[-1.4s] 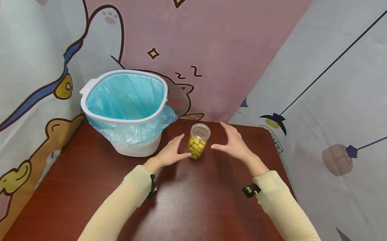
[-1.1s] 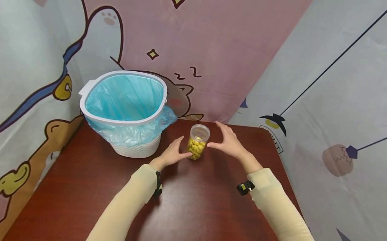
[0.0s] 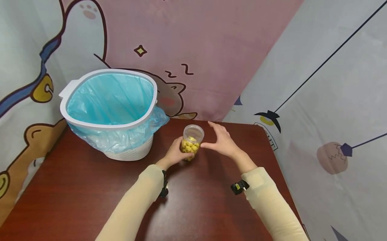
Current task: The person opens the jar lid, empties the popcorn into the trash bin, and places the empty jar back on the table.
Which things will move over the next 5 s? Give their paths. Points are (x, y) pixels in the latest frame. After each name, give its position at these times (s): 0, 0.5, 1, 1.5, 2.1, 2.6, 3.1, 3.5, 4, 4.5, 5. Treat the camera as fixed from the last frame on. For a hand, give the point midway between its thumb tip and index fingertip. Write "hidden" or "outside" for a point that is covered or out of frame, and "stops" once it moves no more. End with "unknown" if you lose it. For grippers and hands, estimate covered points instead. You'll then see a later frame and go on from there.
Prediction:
clear plastic jar: (191, 144) (193, 144) (193, 145) (191, 148) (187, 152) (185, 152) stops
round clear jar lid: (193, 133) (201, 136) (207, 139) (209, 140) (206, 145) (205, 145) (205, 143) (205, 143) (206, 144) (212, 141) (219, 139)
yellow popcorn: (190, 147) (190, 147) (189, 148) (187, 150) (183, 154) (181, 154) (182, 153) (181, 154) (182, 154) (180, 155) (178, 154)
left hand: (194, 145) (196, 147) (196, 148) (194, 149) (191, 152) (189, 152) (190, 152) (189, 152) (190, 153) (188, 153) (186, 152)

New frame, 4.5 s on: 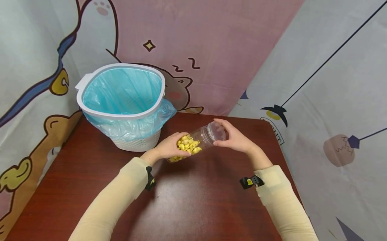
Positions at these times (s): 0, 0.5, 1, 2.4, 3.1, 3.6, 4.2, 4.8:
clear plastic jar: (190, 143) (189, 143) (188, 142) (187, 143) (186, 143) (183, 145) (170, 148) (157, 152)
round clear jar lid: (218, 132) (224, 131) (225, 132) (224, 144) (224, 149) stops
yellow popcorn: (187, 146) (184, 146) (183, 145) (182, 145) (181, 146) (177, 148) (164, 152) (150, 158)
left hand: (194, 144) (192, 143) (190, 143) (189, 143) (188, 144) (184, 146) (174, 149) (161, 152)
right hand: (218, 131) (226, 131) (227, 132) (227, 145) (228, 149) (230, 138) (220, 118) (201, 101)

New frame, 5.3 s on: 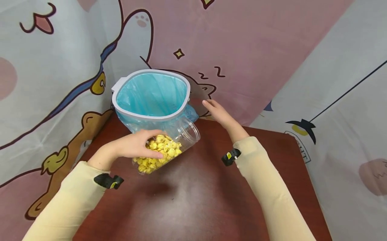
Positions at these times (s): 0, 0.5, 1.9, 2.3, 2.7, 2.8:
clear plastic jar: (166, 147) (159, 139) (143, 107) (137, 95) (130, 87) (131, 87)
yellow popcorn: (158, 153) (151, 146) (135, 118) (129, 107) (123, 96) (123, 95)
left hand: (170, 147) (163, 140) (147, 110) (141, 97) (135, 87) (135, 85)
right hand: (209, 101) (199, 93) (190, 92) stops

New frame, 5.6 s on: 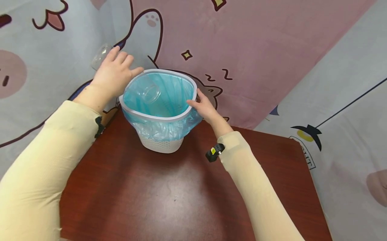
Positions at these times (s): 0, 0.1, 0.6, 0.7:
clear plastic jar: (129, 76) (129, 74) (134, 70) (137, 68)

